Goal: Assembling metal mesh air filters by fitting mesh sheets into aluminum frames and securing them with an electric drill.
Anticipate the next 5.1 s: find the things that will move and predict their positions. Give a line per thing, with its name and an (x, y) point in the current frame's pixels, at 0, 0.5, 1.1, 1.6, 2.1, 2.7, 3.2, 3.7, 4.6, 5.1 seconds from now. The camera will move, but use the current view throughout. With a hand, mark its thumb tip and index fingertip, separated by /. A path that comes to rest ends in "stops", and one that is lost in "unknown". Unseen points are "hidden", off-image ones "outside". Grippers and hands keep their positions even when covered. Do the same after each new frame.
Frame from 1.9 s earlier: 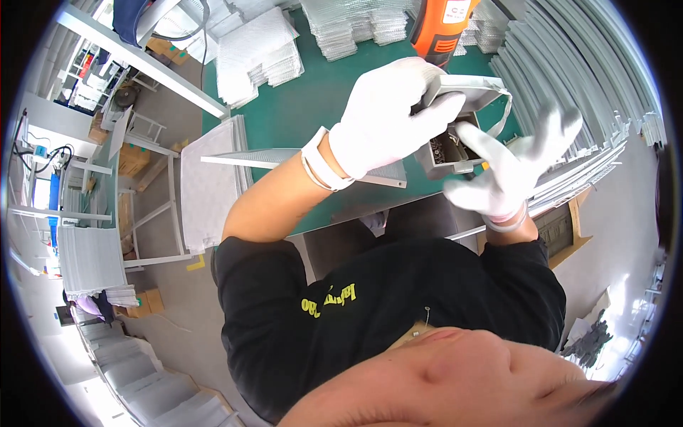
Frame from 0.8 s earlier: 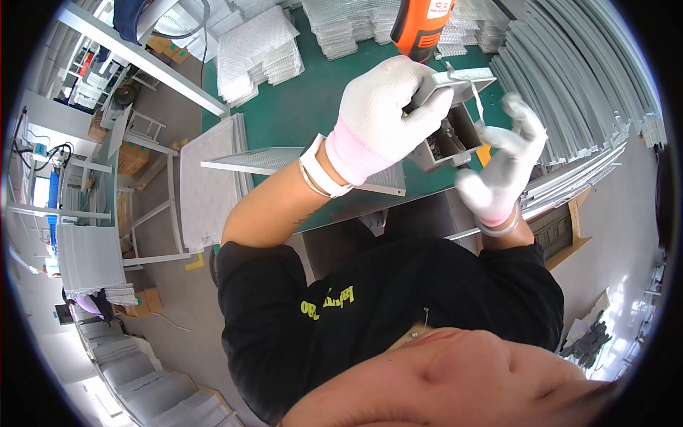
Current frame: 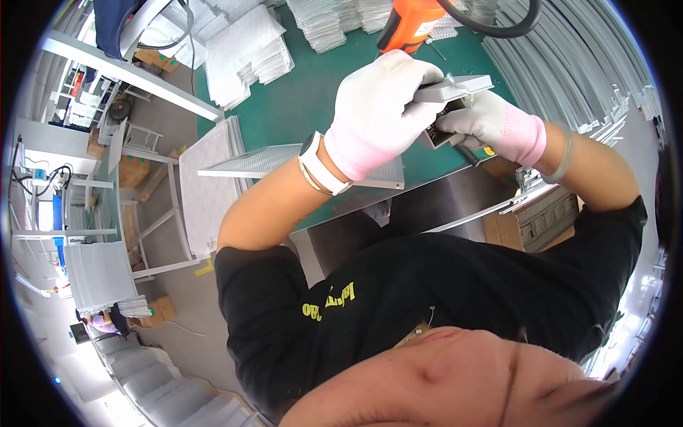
orange electric drill with gray screw feeder box: (440, 88) (426, 74) (411, 61) (416, 48) (424, 42) (418, 32) (423, 34) (425, 35) (424, 59) (448, 65)
left hand: (434, 93)/(434, 78) (421, 96)/(425, 55) (402, 79)/(400, 41) (400, 60)/(396, 15) (396, 52)/(396, 9) (384, 47)/(391, 6) (417, 74)/(406, 21) (378, 44)/(407, 16) (374, 40)/outside (431, 78)/outside
right hand: (442, 126)/(430, 119) (428, 98)/(413, 85) (408, 77)/(397, 73) (418, 65)/(400, 68) (443, 76)/(417, 65) (457, 64)/(459, 29) (591, 37)/(582, 23) outside (359, 12)/(363, 7) (377, 51)/(359, 32)

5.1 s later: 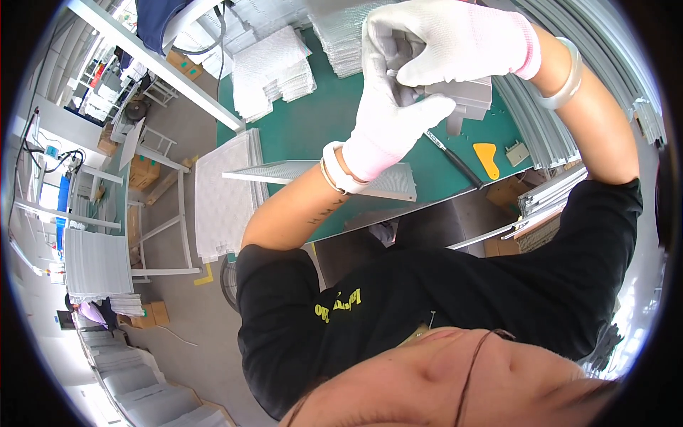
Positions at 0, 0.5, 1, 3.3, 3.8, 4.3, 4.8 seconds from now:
orange electric drill with gray screw feeder box: (459, 90) (442, 50) (437, 51) hidden hidden hidden (334, 66)
aluminum-framed mesh filter: (297, 169) (297, 169) (297, 169) (324, 134) (322, 132) (324, 131) (304, 143)
left hand: (445, 100)/(393, 18) (440, 87)/(372, 12) (434, 85)/(340, 12) (420, 112)/(406, 114) (420, 107)/(415, 104) (420, 109)/(419, 105) (423, 117)/(415, 111)
right hand: (403, 75)/(389, 59) outside (457, 103)/(446, 49) unknown

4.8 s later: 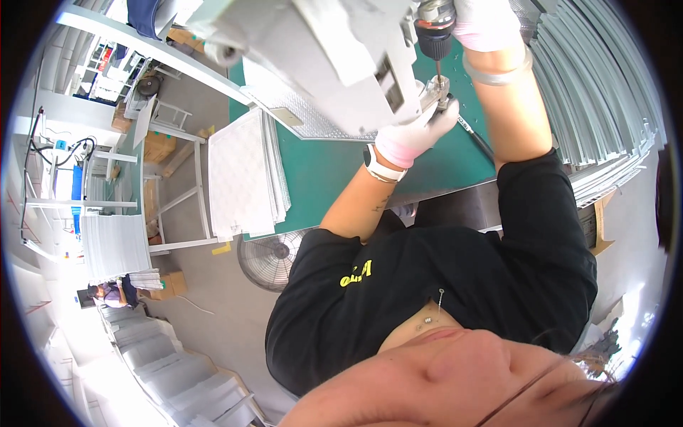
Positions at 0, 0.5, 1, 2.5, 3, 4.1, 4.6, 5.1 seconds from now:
orange electric drill with gray screw feeder box: (347, 53) (298, 106) (347, 63) (380, 126) (373, 130) (372, 162) hidden hidden
aluminum-framed mesh filter: (318, 126) (323, 128) (328, 131) (457, 217) (458, 219) (460, 217) (398, 184) (392, 168)
left hand: (451, 102)/(442, 94) (437, 108)/(422, 101) (434, 154)/(422, 152) (428, 219)/(415, 205) (430, 219)/(418, 202) (435, 219)/(429, 194) (390, 133)/(374, 133) (349, 180)/(335, 165)

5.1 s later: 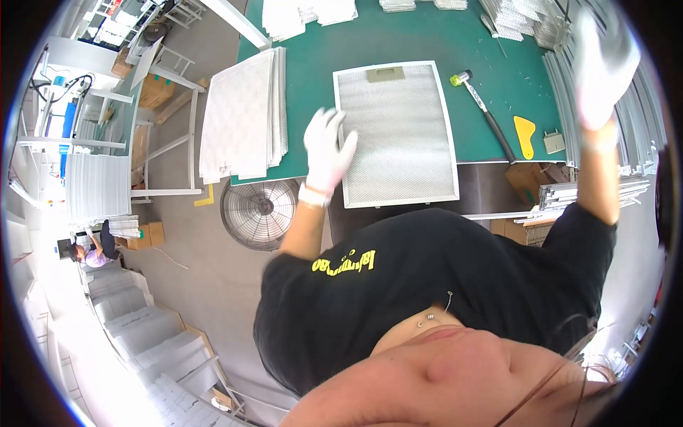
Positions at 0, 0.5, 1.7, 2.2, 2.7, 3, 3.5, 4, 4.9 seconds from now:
aluminum-framed mesh filter: (395, 133) (394, 135) (529, 158) hidden hidden hidden hidden hidden hidden
black-handled mallet: (486, 112) (411, 68) (464, 74) stops
notched metal mesh sheet: (236, 115) (236, 115) (236, 115) (234, 115) (288, 88) (360, 94) (369, 93) (369, 93) hidden
notched metal mesh sheet: hidden hidden outside outside outside outside outside outside (375, 97)
left hand: (351, 136)/(339, 118) (353, 196)/(360, 193) (330, 174)/(328, 151) (255, 179)/(240, 162) (346, 174)/(342, 144) (419, 142)/(413, 123) (370, 124)/(351, 93) (372, 119)/(351, 90) (351, 119)/(318, 95)

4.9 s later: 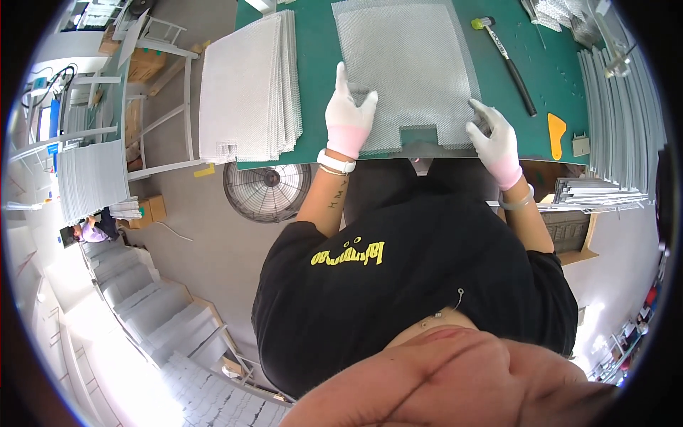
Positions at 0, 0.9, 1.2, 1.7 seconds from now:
left hand: (376, 95)/(337, 66) (373, 96)/(350, 69) (369, 98)/(346, 70) (374, 77)/(359, 47)

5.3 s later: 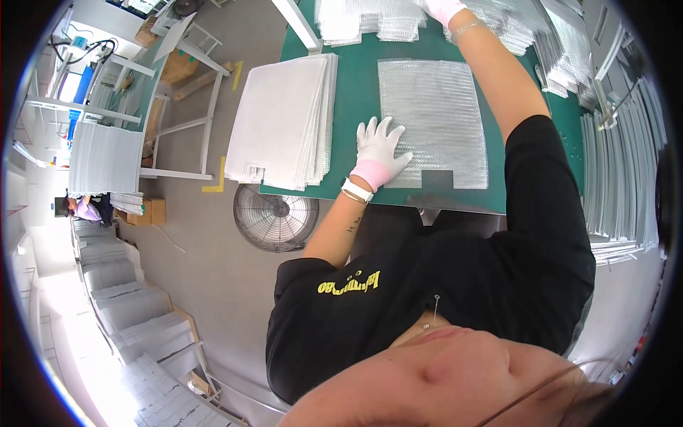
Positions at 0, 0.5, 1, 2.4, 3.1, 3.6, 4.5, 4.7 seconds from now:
notched metal mesh sheet: (374, 15) (408, 90) (419, 121) (421, 117) hidden hidden hidden hidden
notched metal mesh sheet: hidden hidden hidden (535, 51) (427, 122) (418, 126) (422, 145) (431, 154)
left hand: (401, 157)/(391, 128) (327, 142)/(351, 121) (389, 153)/(359, 118) (402, 155)/(389, 125) (397, 153)/(361, 122) (397, 150)/(371, 121) (397, 173)/(387, 137) (413, 204)/(409, 178)
right hand: outside (474, 120)/(469, 89) (469, 162)/(470, 142) (572, 34)/(581, 29) (476, 157)/(488, 121) (461, 147)/(469, 122) (567, 196)/(564, 172) (571, 199)/(569, 180)

